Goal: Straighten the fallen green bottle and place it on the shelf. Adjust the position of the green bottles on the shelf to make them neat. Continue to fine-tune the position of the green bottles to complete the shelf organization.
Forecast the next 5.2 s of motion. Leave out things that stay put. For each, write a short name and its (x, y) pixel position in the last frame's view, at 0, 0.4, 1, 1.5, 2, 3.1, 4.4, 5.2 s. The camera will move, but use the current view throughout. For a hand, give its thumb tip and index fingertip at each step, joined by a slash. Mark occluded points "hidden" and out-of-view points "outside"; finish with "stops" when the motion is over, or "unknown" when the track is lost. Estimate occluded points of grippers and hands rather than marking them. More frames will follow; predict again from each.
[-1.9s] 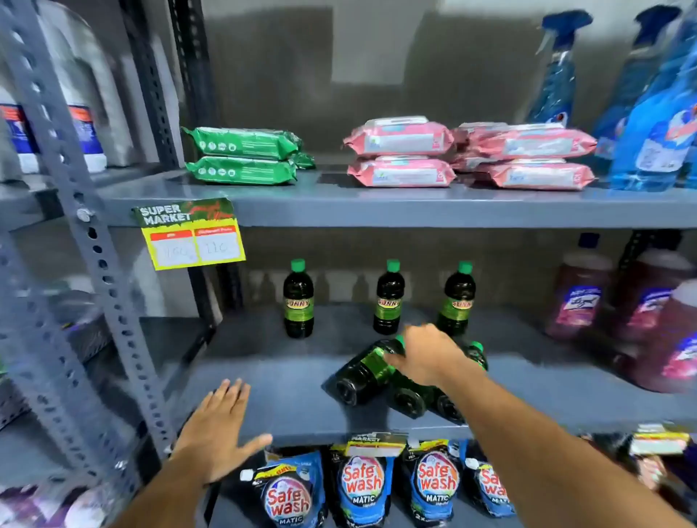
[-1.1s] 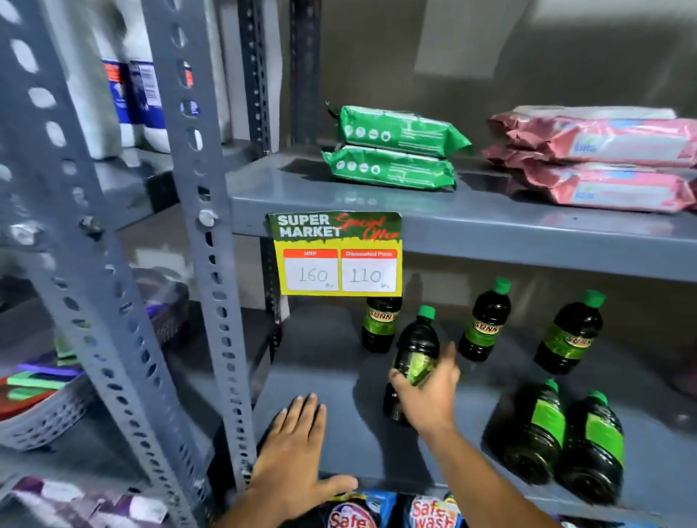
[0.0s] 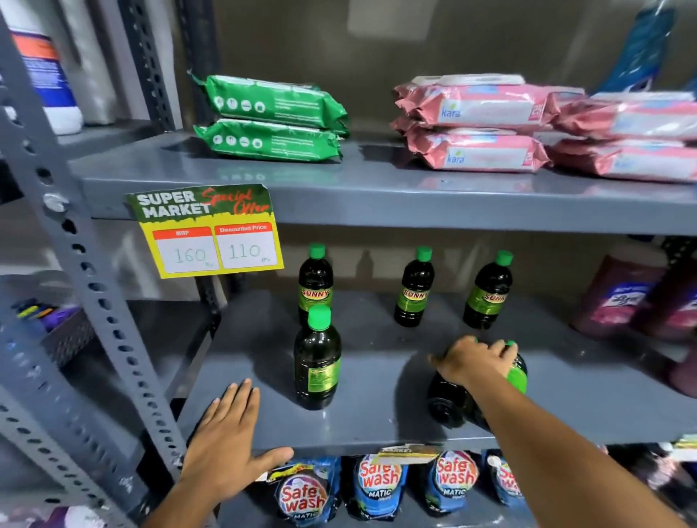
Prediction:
dark bottle with green cap and label: (449, 394) (438, 380) (430, 338) stops
dark bottle with green cap and label: (507, 380) (507, 380) (507, 380) (507, 380) (500, 389) (514, 342) (516, 349) (521, 351)
left hand: (289, 451)/(251, 400) (288, 451)/(250, 406) (291, 448)/(254, 395) (291, 448)/(255, 382) (290, 447)/(253, 382) (289, 450)/(255, 387) stops
right hand: (432, 352)/(476, 336) (416, 368)/(446, 343) (410, 350)/(445, 310) (485, 336)/(528, 332) (474, 367)/(512, 370) (488, 358)/(528, 320) (490, 390)/(517, 356) (495, 394)/(518, 372)

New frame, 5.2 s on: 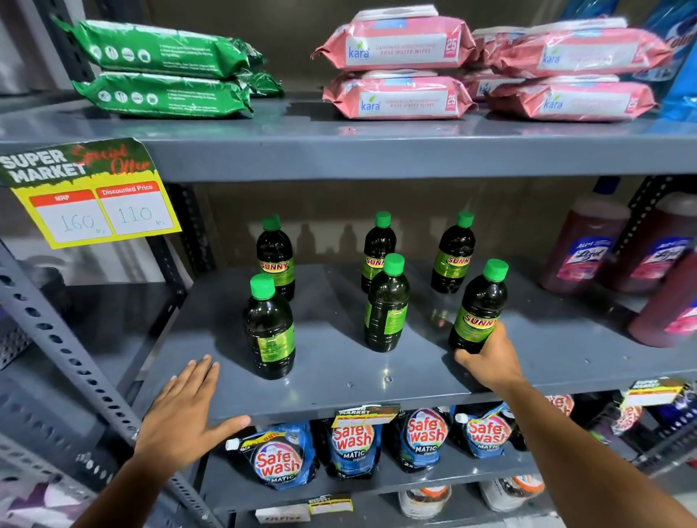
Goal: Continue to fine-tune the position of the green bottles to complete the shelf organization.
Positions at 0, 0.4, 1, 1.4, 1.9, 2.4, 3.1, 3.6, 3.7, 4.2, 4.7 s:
right hand: (454, 354)/(477, 331) (456, 347)/(480, 329) (443, 353)/(488, 329) (364, 336)/(402, 297) (371, 345)/(394, 317) (370, 345)/(399, 319) (366, 351)/(394, 325) (345, 362)/(404, 324) (310, 380)/(348, 333) (257, 368)/(279, 324) (266, 369)/(287, 325)

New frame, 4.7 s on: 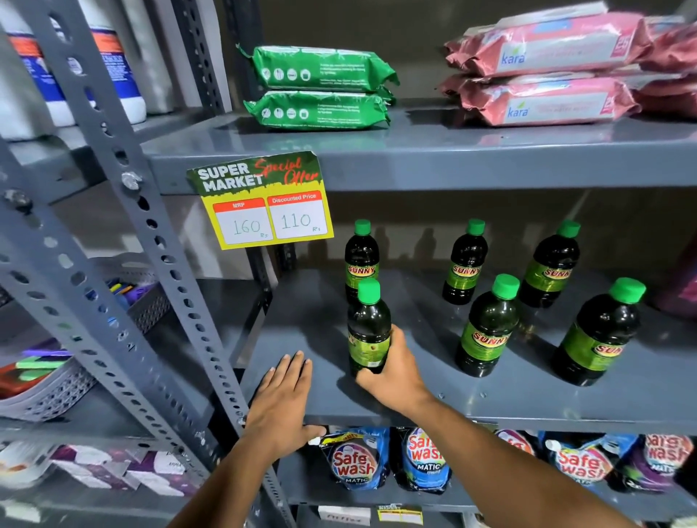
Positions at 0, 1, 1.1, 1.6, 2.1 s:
right hand: (358, 372)/(377, 330) (342, 377)/(367, 338) (341, 377)/(369, 337) (376, 362)/(430, 328) (449, 347)/(512, 324)

